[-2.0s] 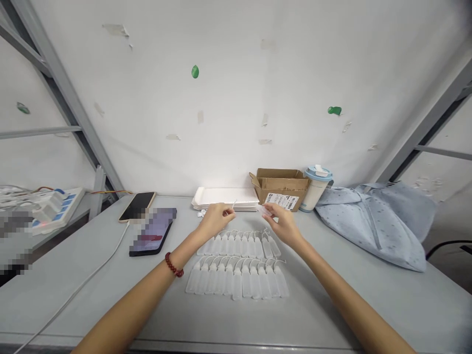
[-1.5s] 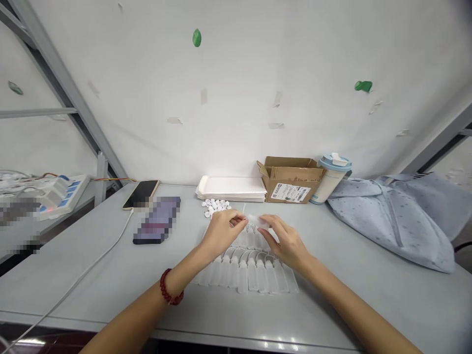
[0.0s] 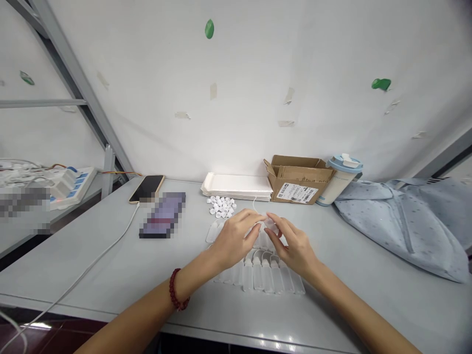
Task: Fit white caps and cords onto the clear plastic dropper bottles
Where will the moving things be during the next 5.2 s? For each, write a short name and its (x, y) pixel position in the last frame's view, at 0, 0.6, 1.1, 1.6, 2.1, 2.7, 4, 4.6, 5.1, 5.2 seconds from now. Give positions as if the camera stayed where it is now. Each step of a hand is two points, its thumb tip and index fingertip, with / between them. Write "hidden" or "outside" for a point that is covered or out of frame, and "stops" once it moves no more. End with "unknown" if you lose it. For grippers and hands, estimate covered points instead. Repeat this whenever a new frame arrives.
thin white cord: (255, 204) (261, 204) (251, 210) (249, 215) (259, 212) (255, 214) (256, 220) stops
white bottle cap: hidden hidden (228, 208) (253, 219) (256, 224) (258, 225) (262, 227) stops
left hand: (257, 224)/(269, 218) (229, 213)/(233, 215) (233, 211)/(235, 208) (255, 223)/(256, 218) (259, 221)/(257, 223) (261, 226)/(262, 224) (264, 228)/(264, 234) (263, 227)/(262, 233) (263, 223)/(258, 240) (264, 227)/(260, 239)
right hand: (271, 230)/(266, 214) (276, 223)/(270, 204) (272, 229)/(264, 209) (269, 232)/(257, 219) (269, 233)/(257, 220) (270, 225)/(259, 224) (271, 223)/(267, 226) (273, 224)/(265, 228) (273, 222)/(268, 233) (274, 222)/(271, 235)

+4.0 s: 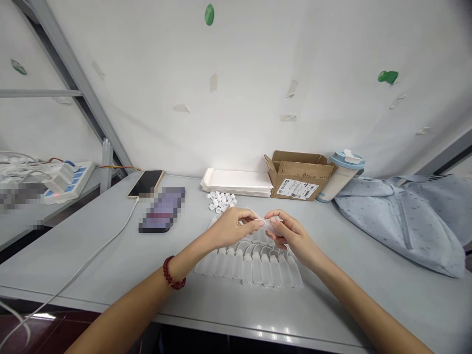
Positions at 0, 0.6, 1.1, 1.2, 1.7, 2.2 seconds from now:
right hand: (271, 218)/(267, 222) (273, 219)/(265, 223) (273, 218)/(268, 228) (274, 217)/(271, 230) (274, 215)/(279, 232) (273, 224)/(265, 221)

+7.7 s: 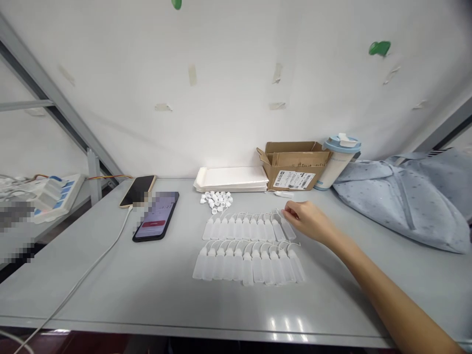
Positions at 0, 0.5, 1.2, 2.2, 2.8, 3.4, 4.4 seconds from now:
clear plastic dropper bottle: (288, 229) (288, 229) (288, 229) (289, 225) (277, 215) (263, 225) (266, 224)
white bottle cap: hidden hidden hidden (215, 210) (237, 211) (252, 222) (254, 223)
right hand: (285, 211)/(291, 218) (285, 211)/(290, 218) (284, 220)/(292, 224) (290, 224)/(297, 226) (275, 216)/(270, 209) (266, 230)/(257, 218) (273, 218)/(266, 228)

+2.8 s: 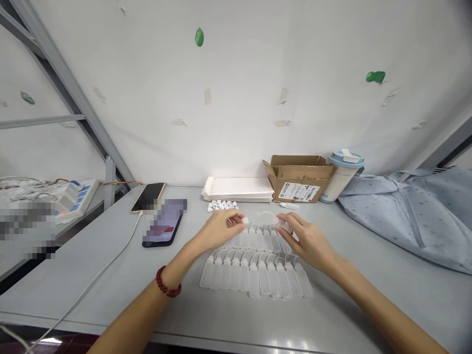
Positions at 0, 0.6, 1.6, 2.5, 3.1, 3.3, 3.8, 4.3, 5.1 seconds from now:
clear plastic dropper bottle: (284, 226) (270, 235) (273, 235) (275, 241) (275, 242) (276, 244) (277, 245) (279, 251) (282, 247)
white bottle cap: (245, 220) (260, 232) (262, 233) (263, 240) (264, 240) (265, 242) (266, 244) (268, 250) (271, 247)
left hand: (245, 224)/(247, 222) (262, 233)/(260, 244) (264, 238)/(266, 239) (267, 246)/(266, 246) (268, 246)/(267, 242) (270, 249)/(269, 243) (269, 251)/(270, 247) (270, 258)/(269, 256) (275, 253)/(274, 249)
right hand: (282, 227)/(277, 220) (273, 240)/(264, 229) (280, 229)/(273, 239) (269, 242)/(262, 241) (273, 239)/(273, 251) (272, 238)/(272, 252) (271, 239)/(279, 254) (272, 237)/(286, 254) (275, 228)/(281, 246)

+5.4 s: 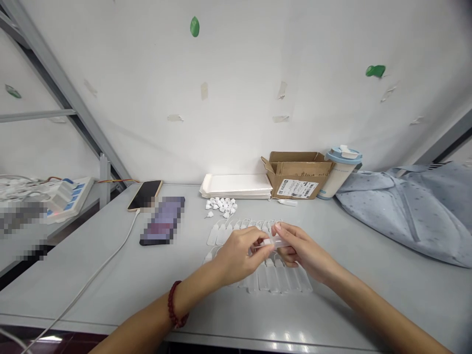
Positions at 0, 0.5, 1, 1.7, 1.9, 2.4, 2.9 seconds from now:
left hand: (272, 246)/(272, 247) (268, 240)/(269, 237) (269, 234)/(267, 254) (271, 238)/(264, 253) (269, 245)/(263, 249) (269, 235)/(268, 252) (270, 234)/(265, 257)
right hand: (276, 224)/(279, 239) (276, 229)/(274, 239) (276, 230)/(274, 241) (276, 238)/(272, 243) (274, 234)/(277, 249) (276, 230)/(275, 243) (277, 236)/(271, 241)

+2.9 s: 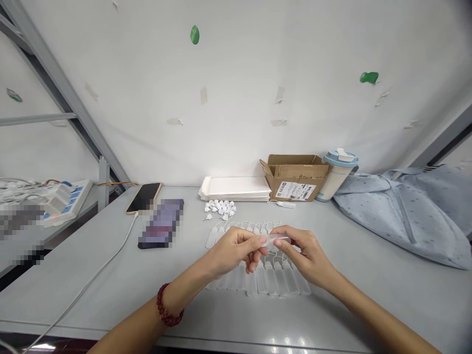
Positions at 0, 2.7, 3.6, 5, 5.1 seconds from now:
clear plastic dropper bottle: (277, 239) (291, 208) stops
clear plastic dropper bottle: hidden (283, 241) (283, 238) (267, 247) (266, 246)
white bottle cap: (265, 240) (283, 206) stops
white bottle cap: hidden hidden (214, 210) (256, 241) (256, 241)
right hand: (275, 238)/(269, 244) (279, 229)/(282, 232) (280, 230)/(293, 238) (266, 236)/(258, 244) (265, 236)/(257, 242)

